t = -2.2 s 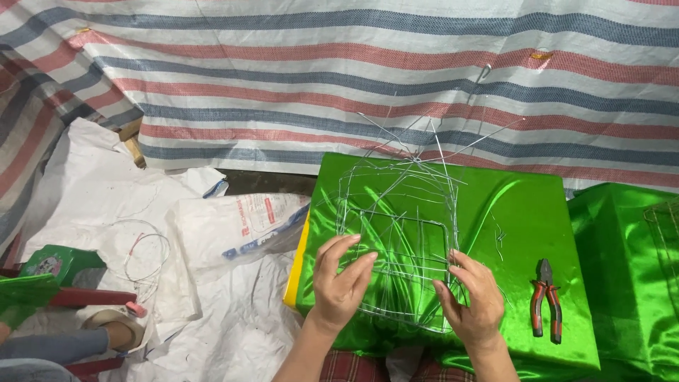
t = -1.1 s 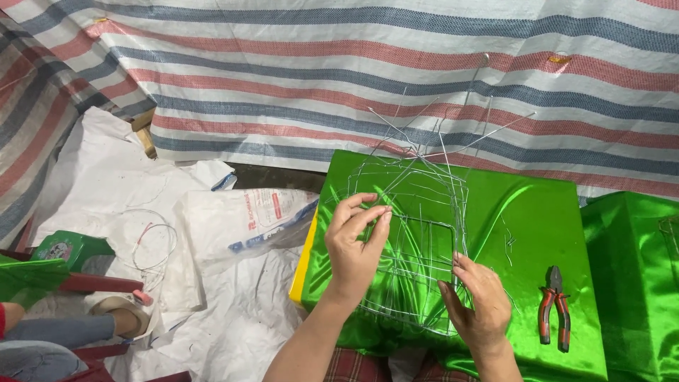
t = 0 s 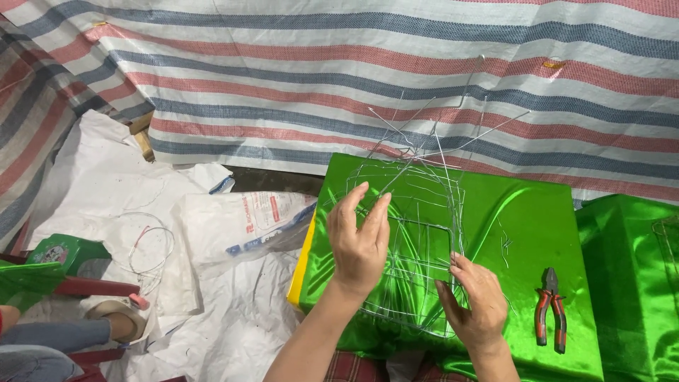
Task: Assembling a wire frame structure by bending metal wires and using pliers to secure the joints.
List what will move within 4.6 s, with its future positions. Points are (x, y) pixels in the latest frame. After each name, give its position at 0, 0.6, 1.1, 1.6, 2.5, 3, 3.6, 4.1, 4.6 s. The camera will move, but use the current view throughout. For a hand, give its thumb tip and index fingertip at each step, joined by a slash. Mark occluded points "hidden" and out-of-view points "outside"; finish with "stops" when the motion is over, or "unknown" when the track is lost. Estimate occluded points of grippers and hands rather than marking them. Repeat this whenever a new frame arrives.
left hand: (384, 207)/(385, 194) (390, 236)/(380, 217) (341, 270)/(325, 246) (386, 260)/(377, 248) (381, 256)/(390, 247) (329, 266)/(313, 228) (356, 314)/(348, 274) (377, 325)/(344, 278) (380, 320)/(340, 276)
right hand: (438, 282)/(454, 269) (443, 285)/(461, 269) (472, 308)/(492, 290) (459, 322)/(484, 304) (453, 328)/(483, 310) (457, 337)/(473, 313) (476, 313)/(477, 296) (510, 302)/(516, 278) (449, 265)/(472, 241)

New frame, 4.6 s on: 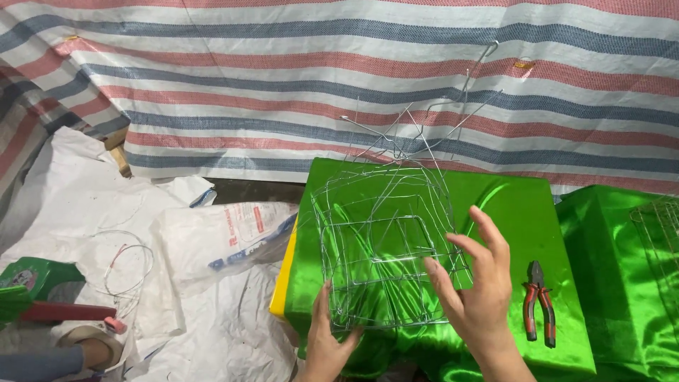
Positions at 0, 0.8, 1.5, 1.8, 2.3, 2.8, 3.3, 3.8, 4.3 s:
left hand: (365, 327)/(322, 282) (354, 323)/(316, 278) (338, 314)/(306, 269) (333, 309)/(294, 264) (367, 259)/(350, 234) (366, 258)/(350, 234) (367, 257)/(353, 235) (366, 258)/(350, 237) (377, 271)/(346, 248)
right hand: (430, 261)/(451, 235) (427, 243)/(452, 216) (454, 253)/(463, 231) (453, 276)/(453, 256) (443, 267)/(446, 252) (453, 266)/(451, 253) (454, 257)/(457, 244) (455, 254)/(457, 240) (449, 265)/(465, 239)

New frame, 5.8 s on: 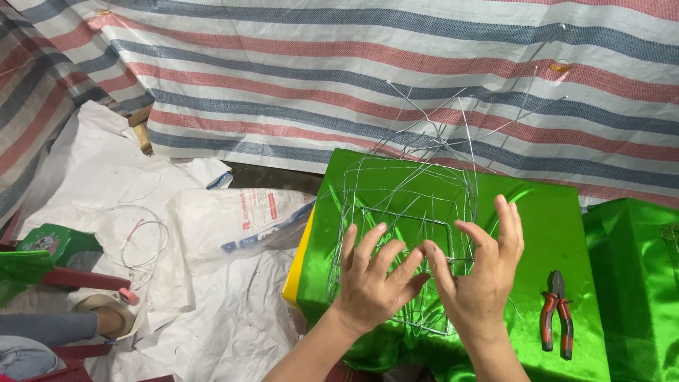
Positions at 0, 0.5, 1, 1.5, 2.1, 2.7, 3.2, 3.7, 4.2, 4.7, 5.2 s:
left hand: (433, 271)/(419, 249) (425, 260)/(414, 240) (430, 263)/(415, 240) (421, 259)/(411, 237) (411, 273)/(385, 239) (400, 264)/(383, 239) (397, 262)/(384, 244) (399, 261)/(387, 242) (399, 264)/(391, 249) (407, 270)/(401, 260) (404, 270)/(397, 259)
right hand: (428, 243)/(460, 224) (434, 235)/(459, 219) (432, 238)/(456, 221) (439, 238)/(457, 221) (432, 243)/(454, 225) (476, 258)/(491, 244) (488, 270)/(491, 259) (460, 274)/(466, 250) (439, 289)/(449, 278) (413, 278)/(425, 264) (413, 277)/(426, 265)

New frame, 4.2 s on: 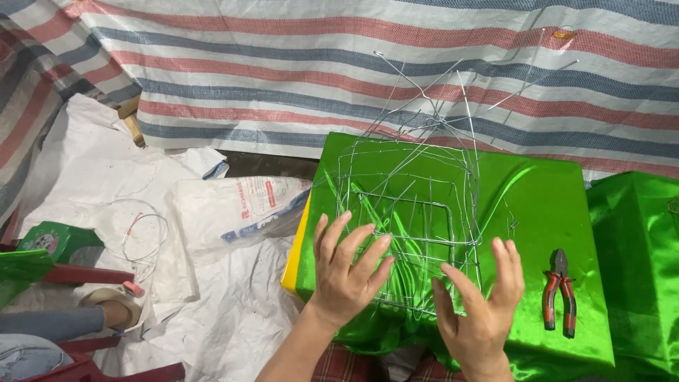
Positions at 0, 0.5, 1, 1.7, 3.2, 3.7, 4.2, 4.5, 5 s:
left hand: (395, 253)/(386, 239) (403, 260)/(397, 250) (401, 259)/(393, 248) (407, 245)/(391, 230) (414, 231)/(405, 214) (401, 215)/(409, 205) (408, 218)/(414, 205) (414, 216)/(415, 204) (412, 215)/(416, 210)
right hand: (438, 277)/(447, 266) (411, 267)/(423, 252) (411, 265)/(424, 253) (410, 269)/(426, 252) (442, 262)/(447, 254) (431, 217)/(434, 210) (418, 214)/(423, 211) stops

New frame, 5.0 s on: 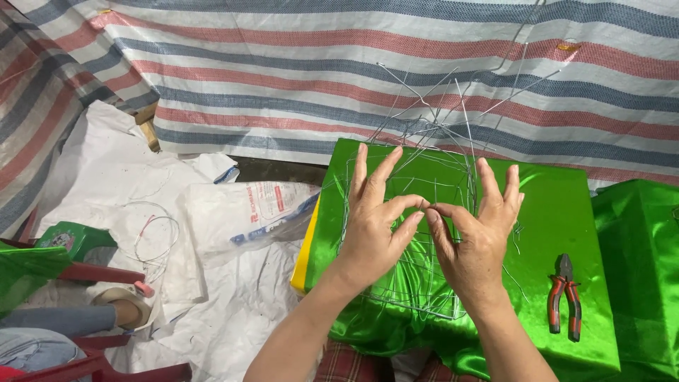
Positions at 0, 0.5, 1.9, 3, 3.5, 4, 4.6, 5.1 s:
silver wire cage frame: (410, 218) (409, 217) (416, 210) (416, 210) (422, 211) (419, 216) (410, 219) (410, 221)
left hand: (420, 212)/(424, 207) (421, 215)/(426, 211) (412, 258)/(403, 225) (341, 270)/(322, 239) (357, 281)/(345, 243) (373, 317)/(370, 279) (378, 330)/(371, 290) (369, 314)/(370, 296)
right hand: (428, 211)/(431, 209) (426, 210)/(434, 210) (500, 255)/(498, 247) (474, 304)/(502, 287) (442, 319)/(497, 301) (476, 279)/(513, 258) (471, 264)/(501, 240) (498, 273)/(509, 251)

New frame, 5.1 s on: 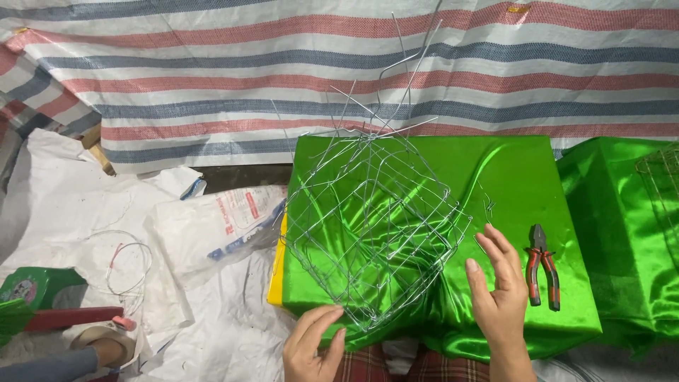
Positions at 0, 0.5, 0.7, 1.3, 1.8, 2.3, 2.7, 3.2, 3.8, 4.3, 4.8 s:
left hand: (343, 329)/(342, 310) (410, 289)/(395, 268) (404, 275)/(397, 254) (397, 275)/(397, 264) (401, 277)/(396, 262) (401, 273)/(394, 260) (402, 273)/(393, 259) (379, 267)/(365, 259) (393, 275)/(389, 274) (399, 255)/(398, 250) (399, 257)/(399, 248)
right hand: (470, 262)/(479, 237) (425, 263)/(428, 243) (413, 263)/(413, 247) (408, 263)/(402, 250) (414, 263)/(414, 244) (455, 231)/(451, 216) (424, 201)/(416, 185) (391, 217)/(382, 204) (399, 237)/(393, 221) (441, 216)/(417, 204) (468, 212)/(451, 193)

